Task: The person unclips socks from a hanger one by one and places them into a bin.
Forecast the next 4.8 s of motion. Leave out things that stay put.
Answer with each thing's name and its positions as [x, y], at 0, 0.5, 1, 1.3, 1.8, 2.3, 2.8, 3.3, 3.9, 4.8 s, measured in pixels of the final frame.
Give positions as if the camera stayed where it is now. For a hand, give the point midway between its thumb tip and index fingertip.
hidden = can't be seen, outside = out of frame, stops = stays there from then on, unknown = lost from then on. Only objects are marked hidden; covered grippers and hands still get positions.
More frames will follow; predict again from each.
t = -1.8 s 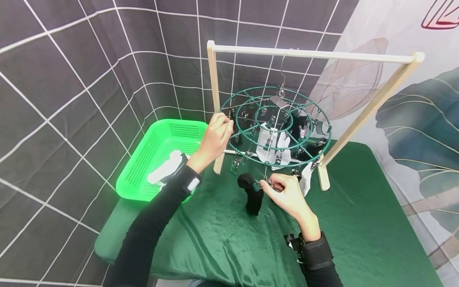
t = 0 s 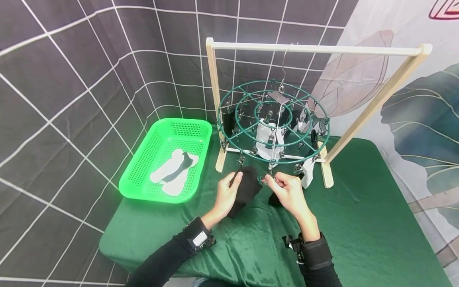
black sock: [245, 190] [218, 177] [187, 150] [181, 155] [183, 157] [184, 156] [185, 156] [174, 163] stops
black sock: [275, 200] [275, 200] [275, 200] [275, 200] [275, 200] [275, 200] [275, 200] [275, 200] [275, 200] [261, 195]
left hand: [241, 180] [222, 162] [189, 135] [184, 141] [181, 149] [180, 151] [180, 150] [192, 124] [261, 158] [237, 138]

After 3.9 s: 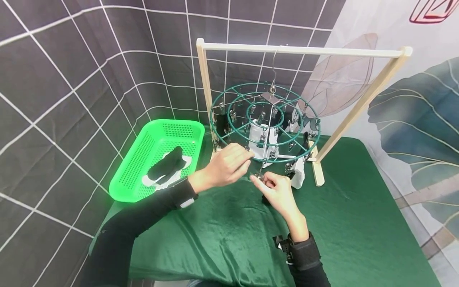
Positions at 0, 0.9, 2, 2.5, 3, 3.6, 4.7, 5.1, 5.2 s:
black sock: [265, 200] [254, 195] [239, 183] [243, 184] [239, 186] [238, 184] [230, 180] [214, 170] [208, 166]
left hand: [253, 157] [230, 138] [218, 128] [237, 166] [242, 180] [237, 180] [226, 175] [211, 165] [204, 160]
right hand: [263, 185] [267, 175] [259, 179] [260, 180] [263, 181] [264, 184] [270, 184] [280, 183] [281, 183]

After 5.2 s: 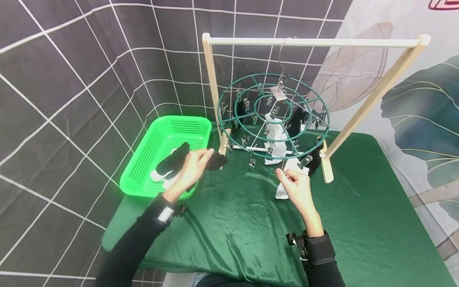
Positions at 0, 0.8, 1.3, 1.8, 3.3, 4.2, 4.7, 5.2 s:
black sock: [214, 162] [182, 154] [184, 155] [185, 154] [172, 158] stops
white sock: [286, 179] [286, 179] [286, 179] [286, 179] [286, 179] [256, 194] [247, 187] [241, 181]
left hand: [211, 156] [183, 145] [182, 147] [182, 148] [238, 143] [229, 125] [219, 139] [246, 172]
right hand: [288, 180] [277, 182] [273, 182] [275, 182] [281, 183] [285, 178] [276, 180] [273, 179]

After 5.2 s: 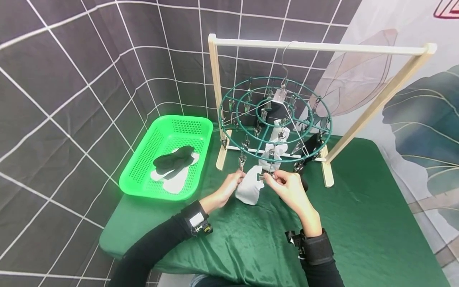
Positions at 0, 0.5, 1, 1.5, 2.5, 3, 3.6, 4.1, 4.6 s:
white sock: [250, 186] [243, 189] [242, 189] [225, 179] [185, 150] [183, 153] [182, 155] [183, 155] [175, 161]
left hand: [247, 174] [248, 180] [247, 177] [235, 162] [190, 136] [183, 146] [181, 150] [183, 152] [187, 134]

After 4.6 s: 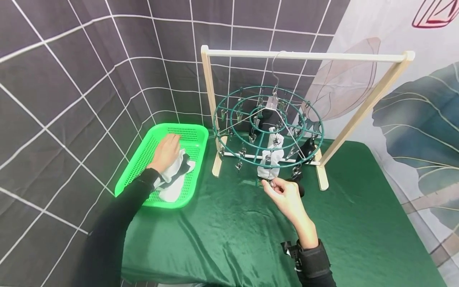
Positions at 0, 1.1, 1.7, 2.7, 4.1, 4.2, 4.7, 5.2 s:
black sock: [301, 191] [276, 197] [262, 199] [244, 192] [228, 178] [223, 173] [188, 152] [176, 158]
left hand: [182, 140] [238, 150] [226, 132] [220, 154] [232, 166] [225, 162] [190, 140] [174, 149]
right hand: [275, 189] [290, 181] [267, 182] [265, 186] [272, 187] stops

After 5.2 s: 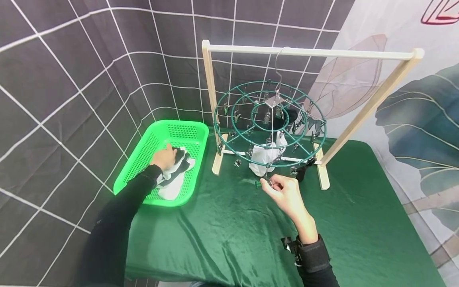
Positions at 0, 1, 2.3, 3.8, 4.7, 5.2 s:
black sock: [176, 156] [177, 158] [165, 162] stops
white sock: [267, 156] [267, 156] [267, 156] [261, 164] [261, 178] [255, 175]
left hand: [174, 147] [176, 154] [242, 153] [238, 146] [258, 164] [259, 164]
right hand: [274, 187] [273, 186] [270, 187] [275, 150] stops

